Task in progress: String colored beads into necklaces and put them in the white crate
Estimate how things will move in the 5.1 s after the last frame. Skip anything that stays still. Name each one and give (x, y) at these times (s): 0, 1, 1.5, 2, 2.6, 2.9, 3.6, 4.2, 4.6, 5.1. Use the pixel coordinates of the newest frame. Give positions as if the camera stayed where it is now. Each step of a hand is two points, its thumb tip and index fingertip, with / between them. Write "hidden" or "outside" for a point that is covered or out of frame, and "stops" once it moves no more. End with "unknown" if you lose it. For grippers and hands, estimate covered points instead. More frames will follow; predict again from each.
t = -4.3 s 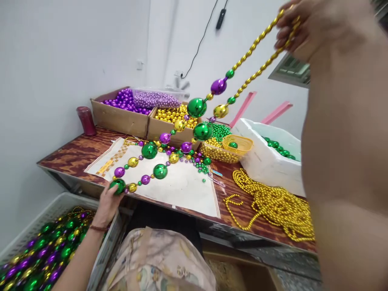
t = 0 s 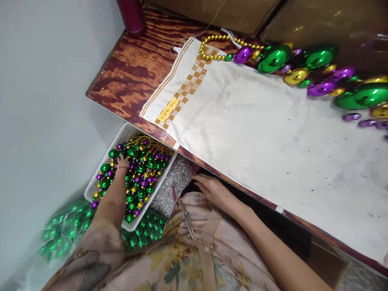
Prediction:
right hand: (196, 181)/(186, 178) (204, 199)/(193, 194) (363, 184)/(343, 187) (347, 187)/(329, 187) outside outside outside outside outside outside

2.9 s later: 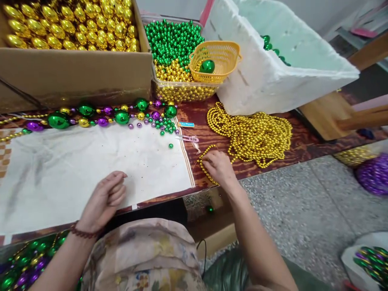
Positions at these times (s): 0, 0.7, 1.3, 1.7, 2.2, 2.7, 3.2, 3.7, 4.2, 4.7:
strand of small gold beads: (205, 168) (213, 179) (180, 170) (179, 172) (192, 161) (184, 169) (177, 167) (177, 165) (173, 167) (177, 165)
thin white thread: hidden (71, 156) (30, 141) (40, 142) (58, 142) (74, 162) (66, 152) (69, 156) (70, 158) (71, 163)
left hand: (125, 174)/(125, 178) (150, 172)/(149, 175) (120, 156)/(125, 157) (129, 156)/(133, 159) (140, 163)/(141, 170) (135, 159)/(136, 160) (134, 160)/(135, 163) (130, 161)/(132, 165) stops
right hand: (204, 159)/(202, 160) (207, 146)/(208, 150) (124, 158)/(128, 162) (128, 163)/(134, 168) (142, 162)/(139, 164) (143, 162)/(138, 157) (139, 165)/(128, 157) (138, 157)/(135, 162) (132, 157)/(132, 160) (143, 146)/(145, 148)

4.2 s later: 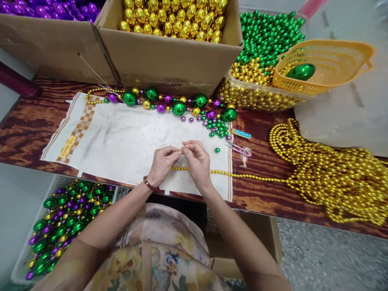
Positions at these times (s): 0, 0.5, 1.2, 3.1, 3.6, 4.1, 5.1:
strand of small gold beads: (218, 172) (226, 173) (216, 174) (184, 179) (130, 178) (127, 184) (122, 183)
thin white thread: (136, 131) (138, 136) (120, 110) hidden (101, 111) (110, 122) (112, 126)
left hand: (184, 151)/(182, 156) (187, 150)/(184, 157) (171, 144)/(169, 149) (121, 161)/(114, 170) (75, 164)/(72, 170) (78, 170)/(77, 175) (78, 172)/(77, 175)
right hand: (184, 148)/(182, 151) (200, 141)/(202, 144) (168, 159)/(165, 155) unknown

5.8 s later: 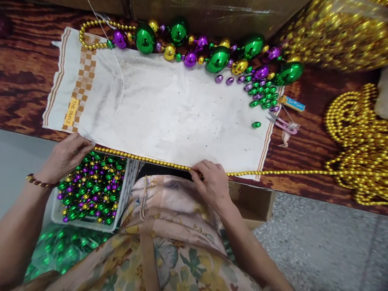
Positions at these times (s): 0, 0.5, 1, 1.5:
strand of small gold beads: (143, 158) (140, 159) (143, 158) (160, 141)
thin white thread: (123, 87) (119, 78) (121, 73) (123, 86)
left hand: (90, 146)/(91, 148) (89, 143)/(91, 149) (90, 145)/(91, 149) (105, 123)/(104, 126)
right hand: (192, 168)/(192, 172) (188, 167)/(190, 171) (188, 167)/(189, 170) (214, 159)/(211, 157)

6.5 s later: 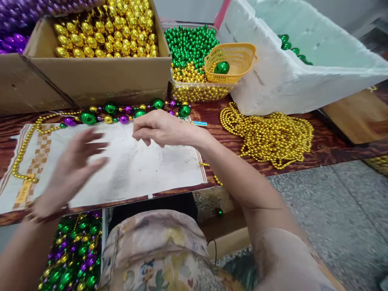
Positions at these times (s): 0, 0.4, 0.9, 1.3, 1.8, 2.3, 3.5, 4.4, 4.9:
pink thread snips: hidden (206, 133) (199, 136) (200, 134) (211, 148) (186, 153) (128, 154) (106, 143) (123, 141)
thin white thread: hidden hidden (148, 153) (148, 153) (146, 152) (145, 151) (104, 151) (87, 147) (96, 147)
left hand: (107, 158)/(97, 126) (147, 143)/(149, 149) (113, 138)/(116, 138) (113, 139)/(115, 137) (112, 134)/(115, 130) (108, 133)/(111, 130) (83, 151)/(81, 145) (72, 146)/(77, 144) (94, 165)/(97, 169)
right hand: (138, 134)/(143, 142) (145, 123)/(138, 124) (204, 139)/(202, 136) (204, 136)/(203, 133) (208, 149)/(208, 142) (186, 155)/(185, 154) (134, 156)/(132, 154) (110, 146)/(111, 147) (126, 144)/(128, 144)

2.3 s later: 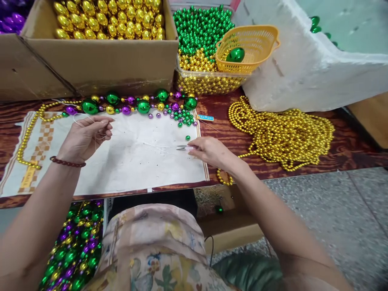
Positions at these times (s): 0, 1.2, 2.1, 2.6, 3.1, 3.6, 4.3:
pink thread snips: (189, 149) (128, 146) (106, 134) (124, 133) (121, 132) (106, 137) (143, 125)
thin white thread: (145, 144) (105, 143) (87, 137) (97, 138) (104, 138) stops
left hand: (108, 124)/(111, 120) (84, 141)/(82, 135) (73, 135)/(78, 133) (94, 156)/(97, 160) (95, 145)/(98, 145) (97, 145)/(99, 146) (96, 142)/(96, 139)
right hand: (189, 151)/(188, 149) (134, 148)/(133, 147) (111, 137)/(112, 139) (127, 136)/(129, 137) (125, 134)/(124, 132) (111, 137)/(112, 137) (143, 126)/(143, 120)

